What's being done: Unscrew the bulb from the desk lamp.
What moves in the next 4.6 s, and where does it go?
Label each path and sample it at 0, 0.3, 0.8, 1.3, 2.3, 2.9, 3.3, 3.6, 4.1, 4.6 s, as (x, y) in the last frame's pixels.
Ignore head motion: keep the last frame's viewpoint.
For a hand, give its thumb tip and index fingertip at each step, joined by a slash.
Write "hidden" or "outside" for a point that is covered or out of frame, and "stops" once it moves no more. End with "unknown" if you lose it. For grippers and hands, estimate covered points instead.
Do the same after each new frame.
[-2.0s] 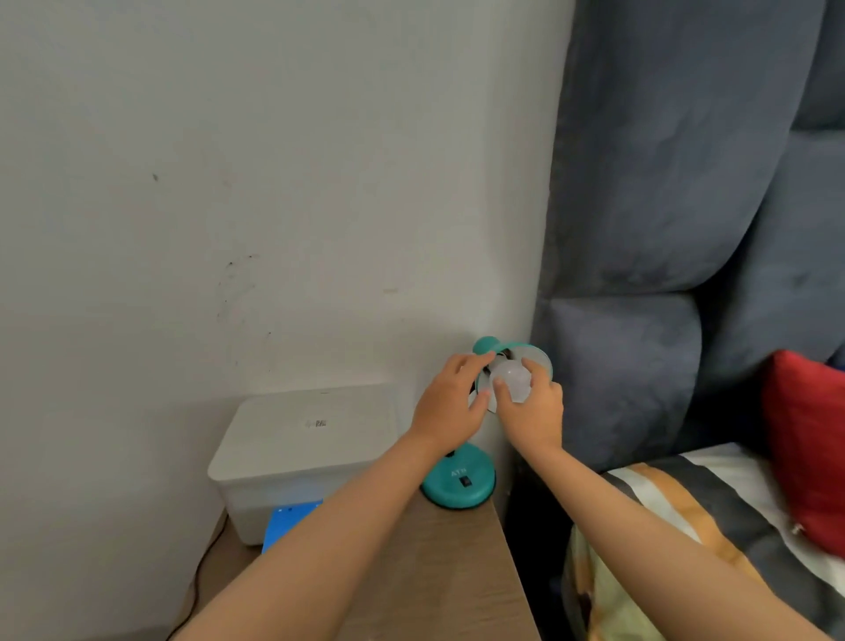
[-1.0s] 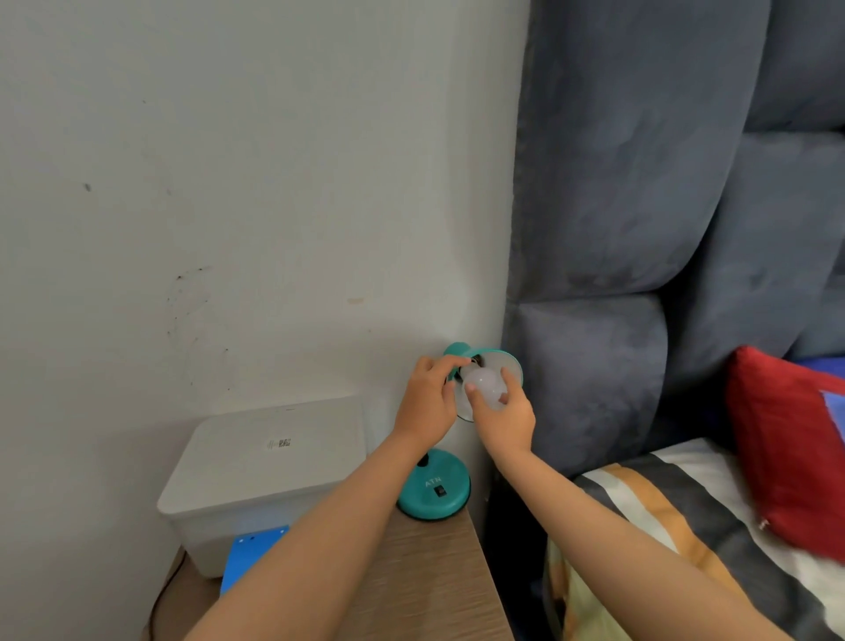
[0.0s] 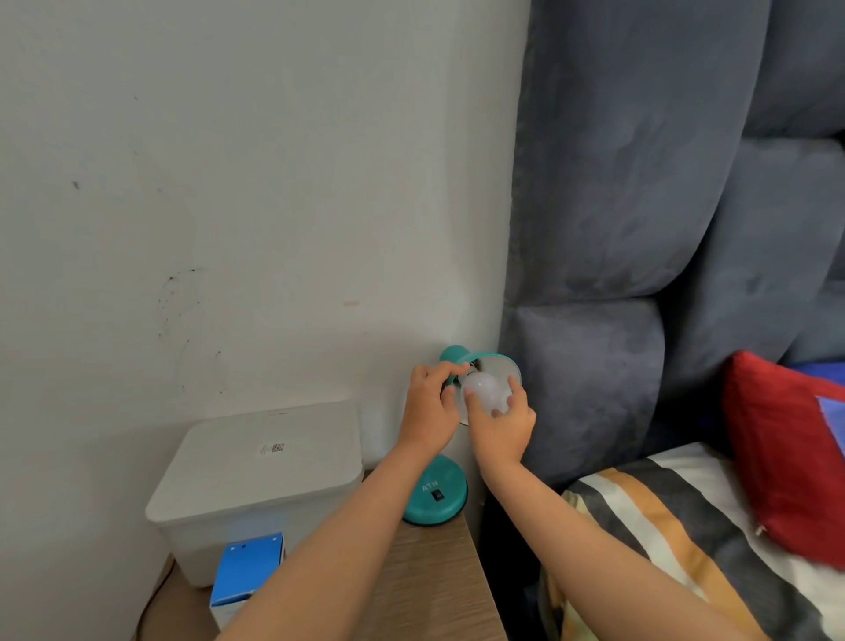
white light bulb: (485, 391) (480, 392) (484, 391) (484, 391) (483, 395) (481, 392) (485, 391) (484, 391) (486, 388) (487, 417)
left hand: (446, 385)/(465, 367) (444, 385)/(464, 365) (446, 386)/(464, 365) (445, 387)/(464, 367) (445, 388)/(463, 368) (443, 390)/(463, 370) (443, 389)/(463, 367) (443, 389)/(461, 369) (446, 390)/(465, 370) (443, 423)/(448, 386)
right hand: (469, 390)/(510, 374) (464, 406)/(487, 373) (464, 391)/(506, 377) (472, 387)/(509, 384) (464, 401)/(496, 382) (459, 404)/(494, 373) (468, 394)/(504, 380) (464, 407)/(492, 377) (469, 385)/(499, 381) (464, 420)/(493, 403)

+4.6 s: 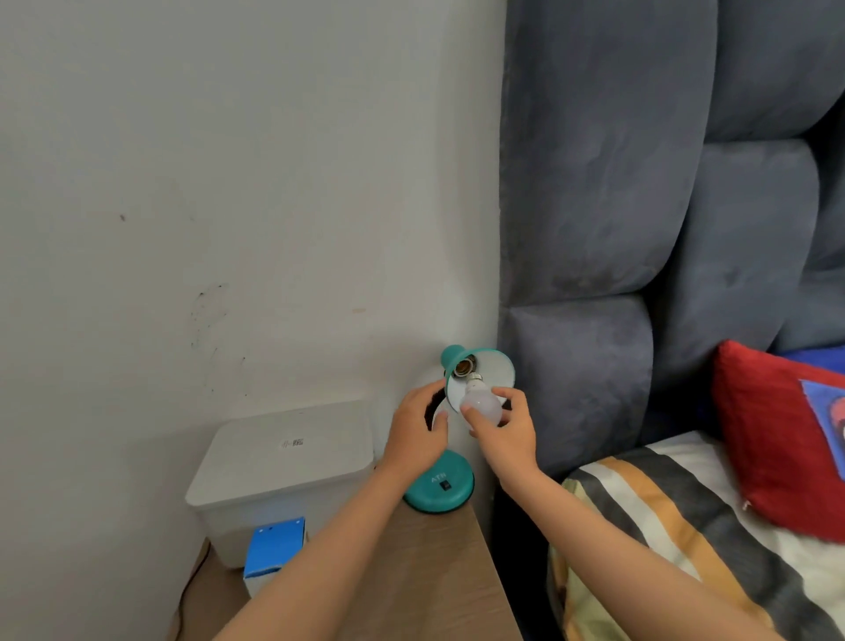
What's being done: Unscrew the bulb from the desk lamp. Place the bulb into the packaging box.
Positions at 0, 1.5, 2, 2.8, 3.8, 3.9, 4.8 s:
white light bulb: (482, 403) hidden hidden (354, 590) stops
white light bulb: hidden hidden (267, 577) (266, 584) (317, 590) (318, 591) (351, 546)
blue and white bulb packaging box: (275, 555) (276, 570) (273, 602) (279, 613) (281, 615) (281, 615) (277, 600)
left hand: (444, 411)/(448, 378) (292, 568)/(255, 557) (281, 595)/(255, 545) (270, 627)/(245, 553) (271, 623)/(249, 566) (271, 622)/(251, 565) (273, 572)/(255, 531)
right hand: (463, 408)/(489, 392) (294, 558)/(301, 544) (295, 568)/(294, 528) (255, 597)/(278, 549) (276, 566)/(281, 544) (279, 576)/(282, 566) (348, 539)/(351, 512)

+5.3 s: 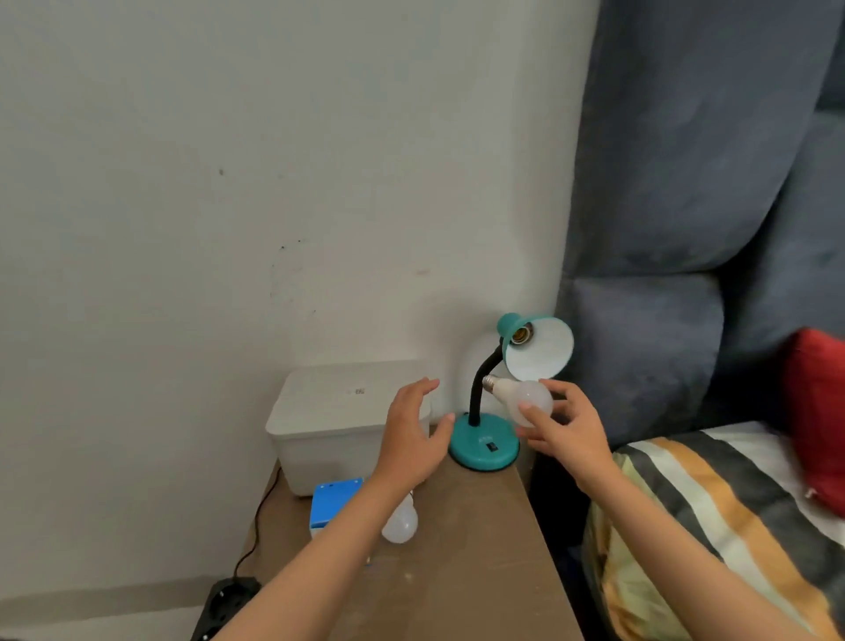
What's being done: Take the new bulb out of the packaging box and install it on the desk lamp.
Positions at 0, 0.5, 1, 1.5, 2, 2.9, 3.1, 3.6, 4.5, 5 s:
white light bulb: (524, 400) (548, 356) (538, 348) stops
left hand: (450, 414)/(440, 380) (518, 347)/(523, 317) (502, 345)/(523, 320) stops
right hand: (522, 405)/(536, 385) (537, 370)/(560, 341) (526, 354)/(549, 334) (534, 347)/(555, 341) (528, 353)/(552, 337) (528, 357)/(557, 335) (537, 347)/(556, 347) (523, 359)/(549, 332) stops

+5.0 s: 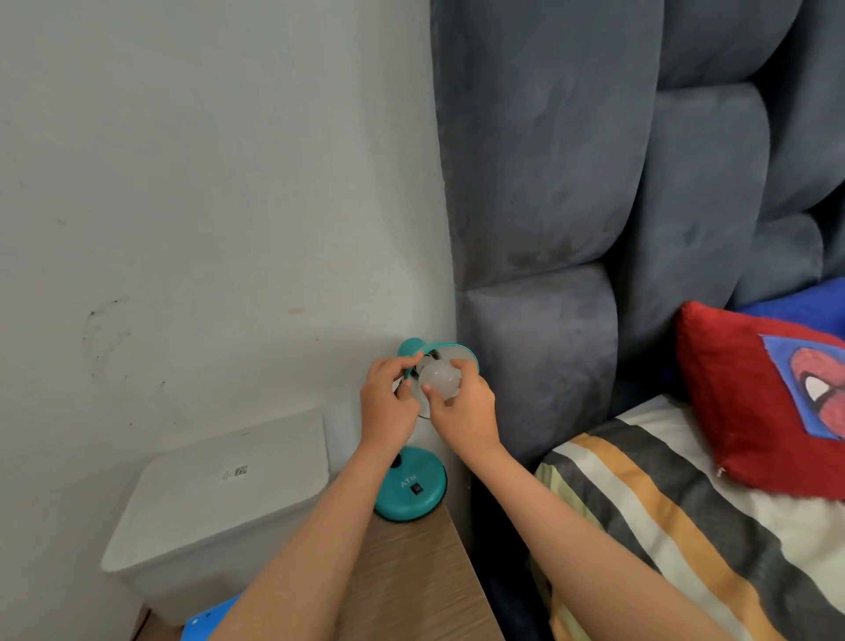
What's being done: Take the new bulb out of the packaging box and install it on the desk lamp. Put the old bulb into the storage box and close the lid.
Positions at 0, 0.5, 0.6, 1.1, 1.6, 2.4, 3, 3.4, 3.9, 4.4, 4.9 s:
white storage box lid: (224, 482) (224, 482) (224, 482) (224, 482) (224, 482) (235, 478) (233, 464) (240, 449) (374, 633) outside outside
left hand: (404, 381)/(421, 355) (401, 381)/(416, 355) (401, 382)/(416, 356) (405, 383)/(412, 352) (276, 471)/(258, 443) (193, 540)/(137, 517) (172, 525)/(119, 504) (152, 543)/(79, 503) outside outside outside
right hand: (426, 387)/(451, 360) (420, 383)/(445, 356) (420, 384)/(446, 359) (432, 396)/(458, 357) (340, 449)/(353, 413) (240, 522)/(302, 450) (232, 500)/(289, 446) (237, 506)/(299, 431) outside outside outside

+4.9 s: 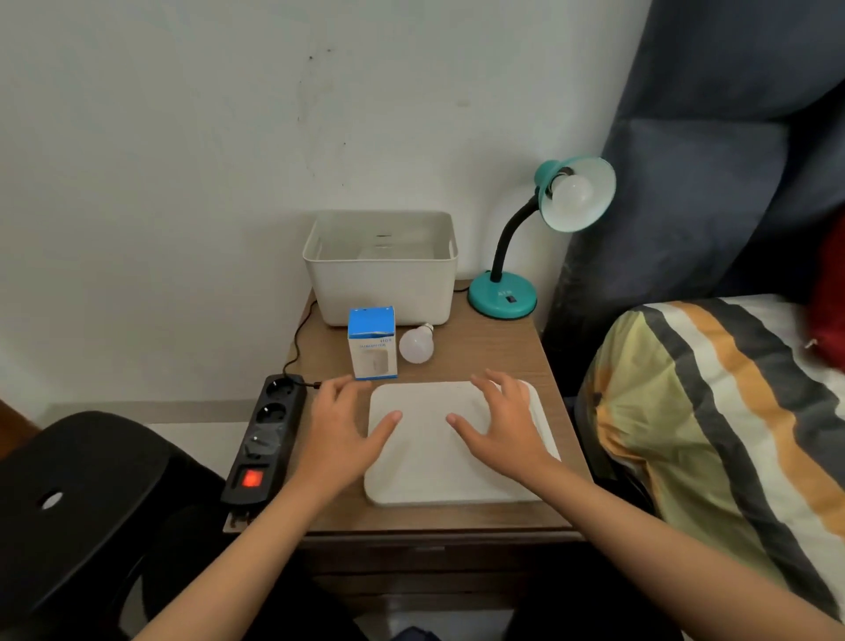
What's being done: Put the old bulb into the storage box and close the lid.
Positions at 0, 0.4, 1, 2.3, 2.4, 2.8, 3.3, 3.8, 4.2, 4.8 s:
white light bulb: (417, 344) (417, 344) (431, 336) (402, 234) (400, 233) (401, 234) (401, 234) (401, 234) (401, 234) hidden
white storage box lid: (457, 441) (457, 441) (457, 441) (457, 441) (457, 441) (457, 441) (457, 441) (464, 438) (449, 340) (385, 235)
left hand: (397, 411)/(371, 379) (359, 292)/(328, 264) (366, 261)/(304, 242) (372, 255)/(304, 241) (372, 255)/(304, 241) (372, 252)/(298, 240) (404, 372)/(371, 356) (428, 441)/(397, 429) (398, 347)/(366, 320) (340, 228)/(323, 234)
right hand: (450, 416)/(472, 378) (410, 352)/(411, 313) (429, 334)/(427, 312) (402, 237)/(409, 220) (401, 237)/(407, 219) (415, 243)/(416, 225) (495, 393)/(498, 368) (517, 444)/(529, 410) (506, 344)/(517, 323) (425, 228)/(434, 221)

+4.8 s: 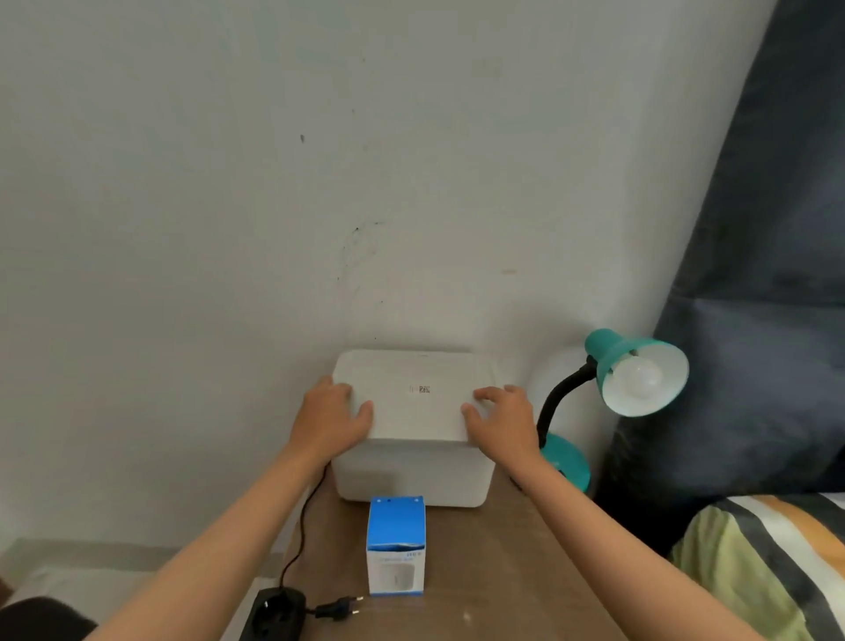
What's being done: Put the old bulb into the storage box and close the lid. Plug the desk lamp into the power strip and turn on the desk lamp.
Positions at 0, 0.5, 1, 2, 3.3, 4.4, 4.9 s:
black lamp plug: (338, 609) (338, 609) (338, 609) (338, 609) (274, 602) stops
left hand: (371, 403)/(350, 404) (372, 407)/(353, 405) (391, 398)/(369, 368) (344, 446)/(330, 412) outside/(251, 636) outside/(249, 640) outside/(249, 640)
right hand: (466, 405)/(475, 392) (459, 406)/(476, 392) (446, 394)/(464, 369) (434, 429)/(431, 413) (266, 599)/(273, 594) (268, 605)/(280, 601) (270, 602)/(283, 601)

